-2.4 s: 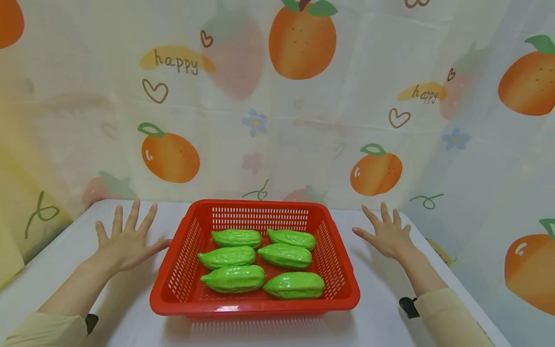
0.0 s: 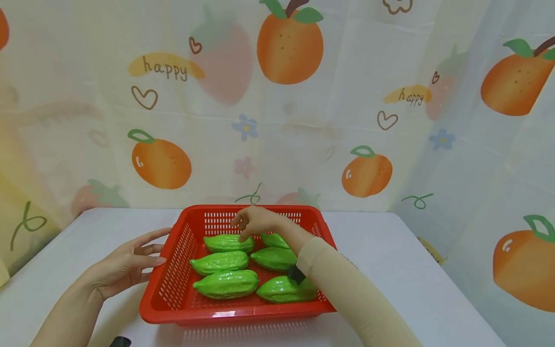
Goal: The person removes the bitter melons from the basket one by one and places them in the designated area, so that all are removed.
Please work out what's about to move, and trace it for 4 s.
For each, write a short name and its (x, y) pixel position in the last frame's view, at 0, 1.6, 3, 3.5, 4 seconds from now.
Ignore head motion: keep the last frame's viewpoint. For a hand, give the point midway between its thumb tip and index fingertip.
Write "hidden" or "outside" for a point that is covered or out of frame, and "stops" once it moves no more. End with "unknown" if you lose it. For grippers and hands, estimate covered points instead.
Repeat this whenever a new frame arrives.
green bitter melon: (228, 244) (229, 240) (271, 190) (307, 186) (336, 198)
right hand: (230, 233) (234, 236) (277, 193) (312, 190) (339, 203)

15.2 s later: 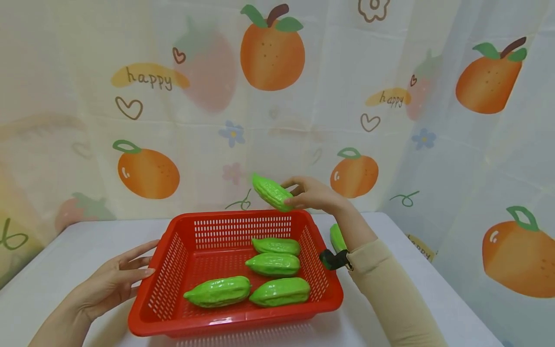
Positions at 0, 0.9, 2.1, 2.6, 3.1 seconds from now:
green bitter melon: (273, 193) (319, 200) (359, 231) (362, 239) (363, 241)
right hand: (277, 195) (323, 204) (361, 235) (364, 240) (364, 243)

